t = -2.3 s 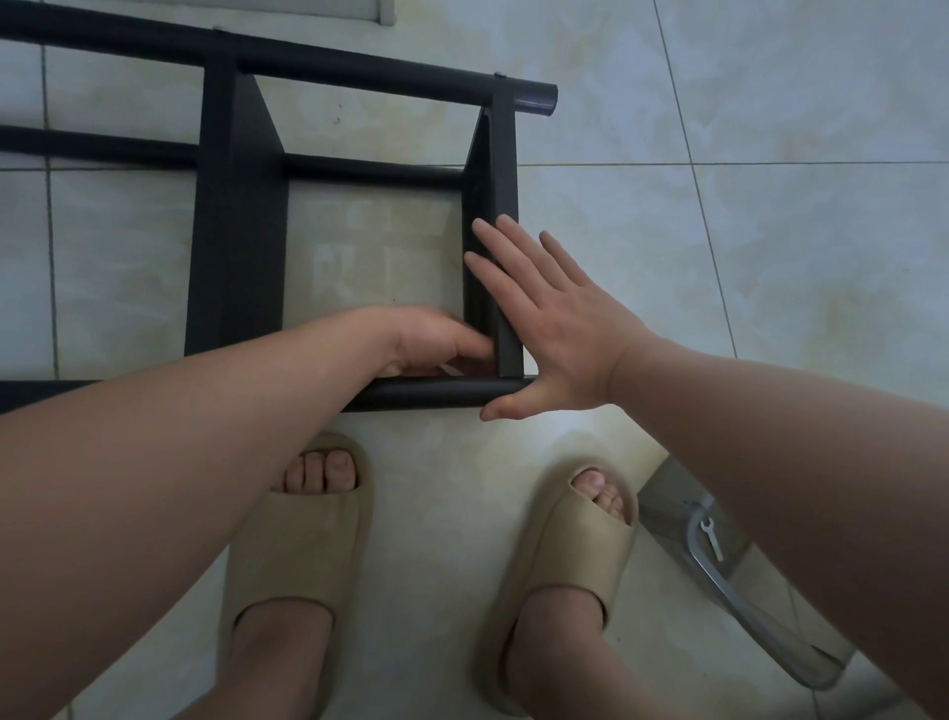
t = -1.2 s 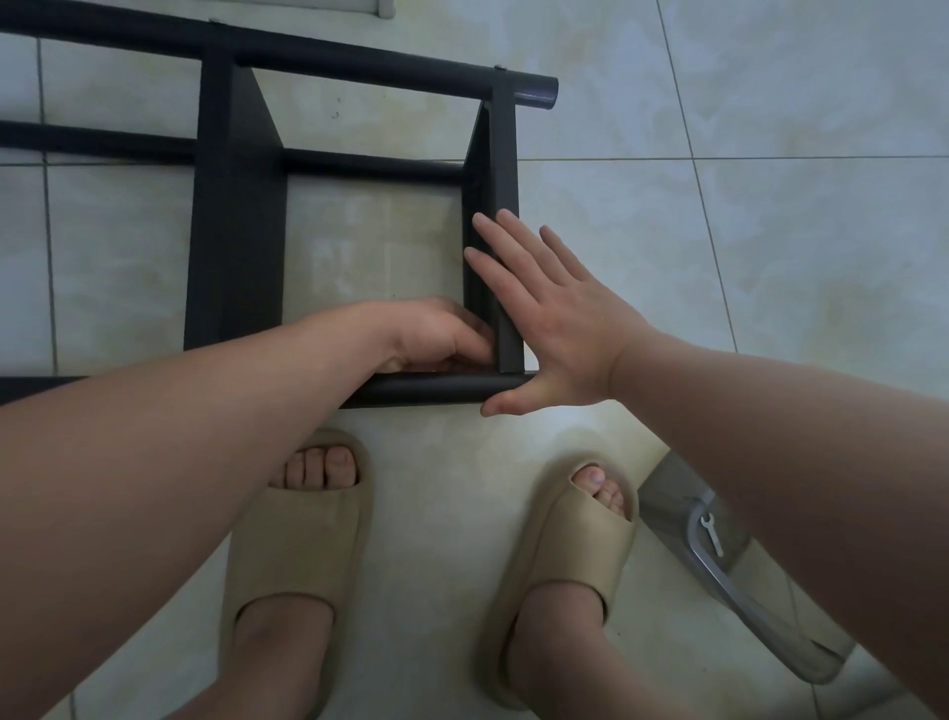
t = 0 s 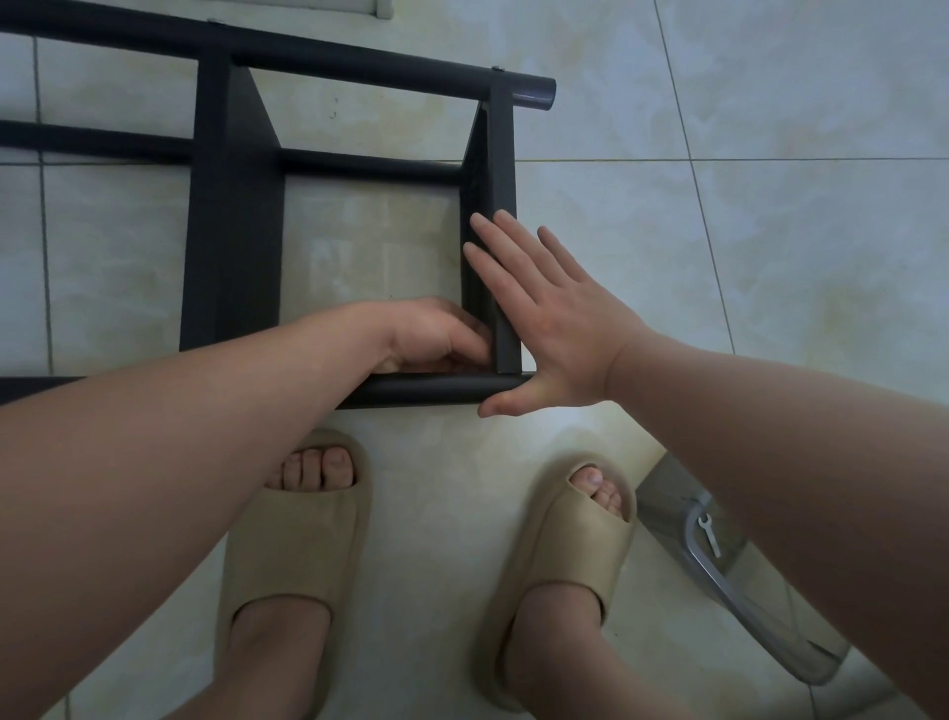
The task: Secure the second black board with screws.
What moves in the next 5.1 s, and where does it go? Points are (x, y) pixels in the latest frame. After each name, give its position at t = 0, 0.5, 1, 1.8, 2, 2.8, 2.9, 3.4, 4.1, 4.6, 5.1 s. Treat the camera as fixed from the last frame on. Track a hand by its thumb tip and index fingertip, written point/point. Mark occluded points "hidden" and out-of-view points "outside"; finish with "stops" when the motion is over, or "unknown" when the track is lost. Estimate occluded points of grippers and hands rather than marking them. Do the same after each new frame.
black shelf rack: (234, 209) (235, 210) (235, 209) (235, 209) (235, 209) (235, 209) (235, 208) (235, 209) (235, 210) (244, 234) (188, 290)
left hand: (486, 370)/(498, 371) (487, 368)/(489, 372) (489, 373)/(498, 371) (485, 372)/(495, 370) (489, 375)/(501, 372) (492, 372)/(497, 375) (490, 372)/(500, 375) (491, 372)/(498, 379) (485, 362)/(503, 369) (409, 413)/(353, 415) (398, 254)/(385, 210)
right hand: (472, 401)/(479, 242) (473, 402)/(477, 243) (471, 401)/(475, 242) (472, 401)/(476, 243) (472, 401)/(476, 243) (471, 402)/(475, 243) (472, 402)/(477, 243) (472, 401)/(475, 242) (471, 402)/(475, 247) (474, 421)/(469, 324) (617, 388)/(650, 173)

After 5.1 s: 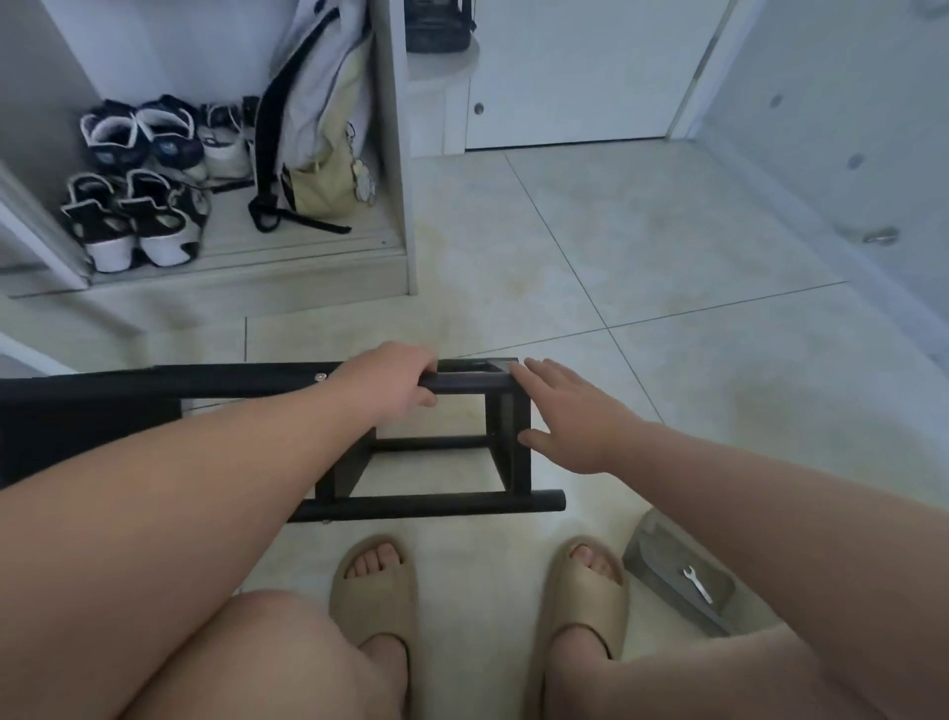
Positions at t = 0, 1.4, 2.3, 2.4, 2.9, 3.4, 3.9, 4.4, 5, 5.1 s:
black shelf rack: (338, 438) (318, 386) (428, 393) (428, 393) (428, 393) (428, 393) (320, 388) (316, 370) (315, 362) (315, 361)
long silver screw: hidden hidden (646, 560) (644, 563) (663, 525) (686, 477) (555, 388) (514, 393) (504, 397) (504, 397)
left hand: (435, 395)/(430, 383) (522, 356)/(505, 306) (646, 533)/(638, 537) (643, 537)/(640, 542) (640, 539)/(640, 533) (606, 473)/(599, 472) (473, 369)/(480, 367) (491, 363)/(482, 389) stops
right hand: (520, 429)/(512, 357) (572, 404)/(584, 349) (666, 571)/(656, 566) (661, 570)/(650, 559) (650, 566)/(648, 559) (695, 486)/(670, 467) (570, 399)/(575, 399) (528, 400)/(532, 397) (502, 405)/(518, 405) (501, 408)/(514, 406)

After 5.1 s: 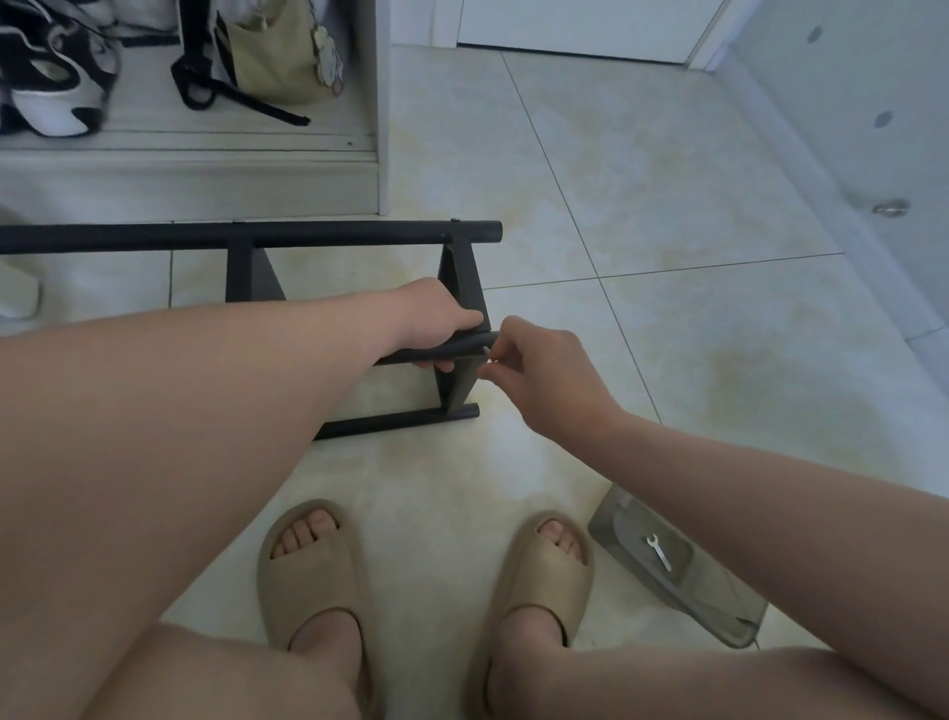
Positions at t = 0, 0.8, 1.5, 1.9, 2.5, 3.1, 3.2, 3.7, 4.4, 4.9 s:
left hand: (477, 316)/(463, 347) (480, 316)/(467, 350) (480, 316)/(466, 352) (479, 317)/(464, 352) (484, 321)/(469, 350) (481, 334)/(472, 352) (482, 332)/(473, 351) (484, 338)/(474, 354) (481, 328)/(472, 351) (477, 322)/(472, 348)
right hand: (483, 366)/(500, 365) (479, 357)/(495, 359) (487, 357)/(495, 360) (482, 345)/(500, 354) (495, 345)/(492, 339) (489, 341)/(479, 334) (489, 339)/(481, 331) (504, 352)/(484, 334) (490, 349)/(500, 348) (506, 359)/(509, 360)

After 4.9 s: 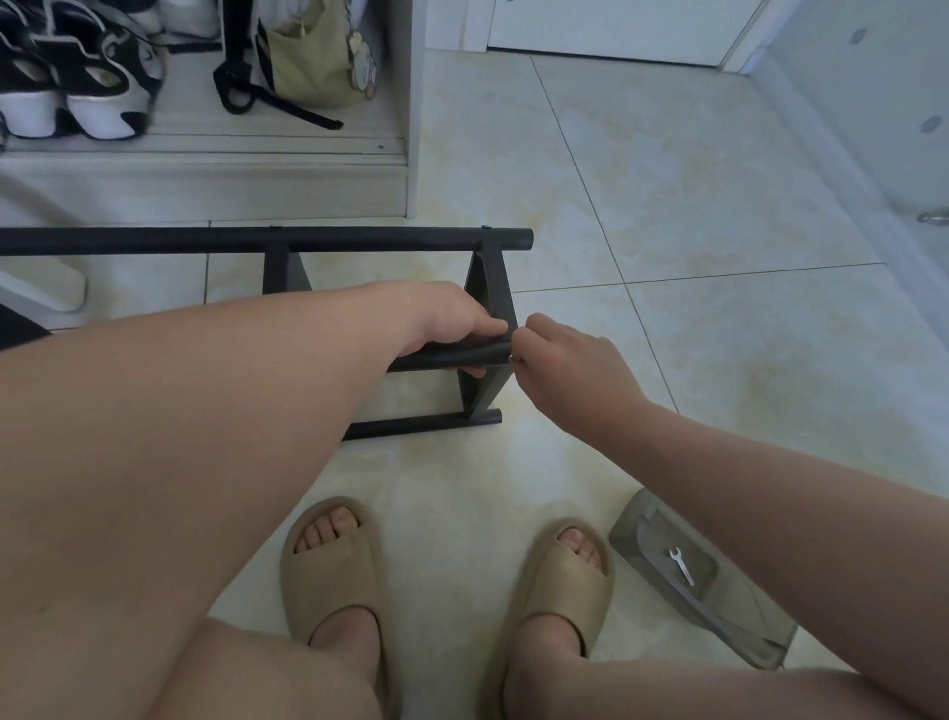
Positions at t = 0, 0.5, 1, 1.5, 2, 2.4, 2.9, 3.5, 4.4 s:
black shelf rack: (285, 279) (284, 285) (285, 298) (274, 313) (274, 313) (274, 313) (274, 313) (274, 313) (286, 314)
small silver nut: hidden hidden hidden hidden (630, 539) (632, 514) (634, 465) (640, 353) hidden
left hand: (505, 326)/(499, 352) (506, 341)/(498, 366) (504, 328)/(485, 349) (669, 411)/(665, 410) (642, 522)/(624, 496) (634, 536)/(632, 522) (647, 528)/(640, 523) (558, 324)/(587, 379) (507, 333)/(474, 355)
right hand: (534, 365)/(537, 365) (541, 383)/(530, 376) (507, 385)/(532, 367) (715, 519)/(703, 456) (661, 556)/(647, 531) (620, 545)/(614, 532) (663, 547)/(656, 540) (634, 356)/(637, 351) (506, 373)/(532, 386)

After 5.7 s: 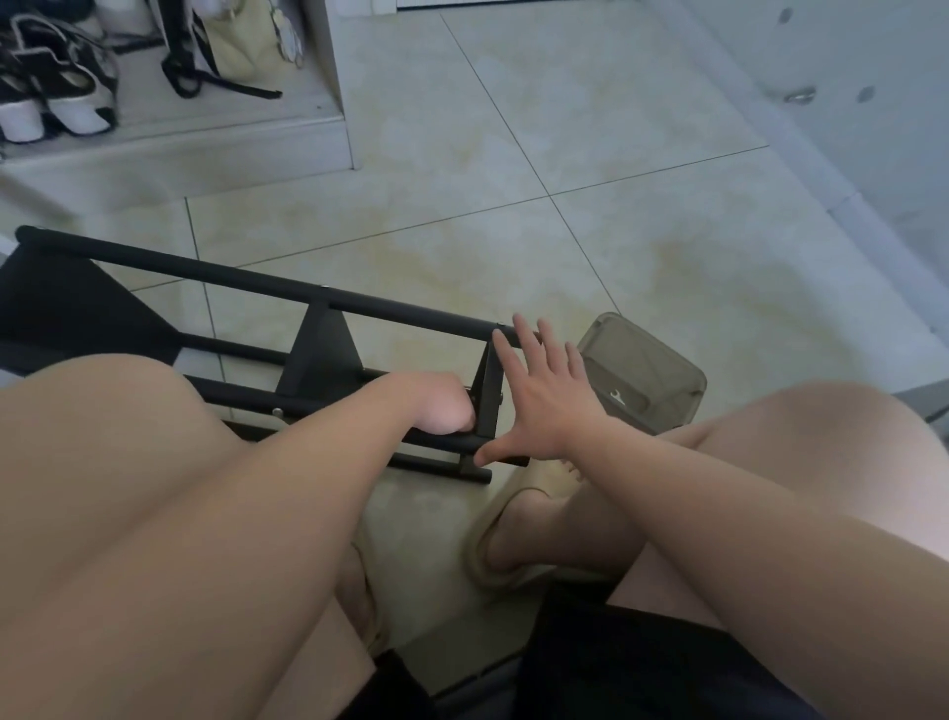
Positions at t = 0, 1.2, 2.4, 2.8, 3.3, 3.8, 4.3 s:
left hand: (461, 421)/(449, 437) (477, 396)/(476, 412) (475, 434)/(480, 442) stops

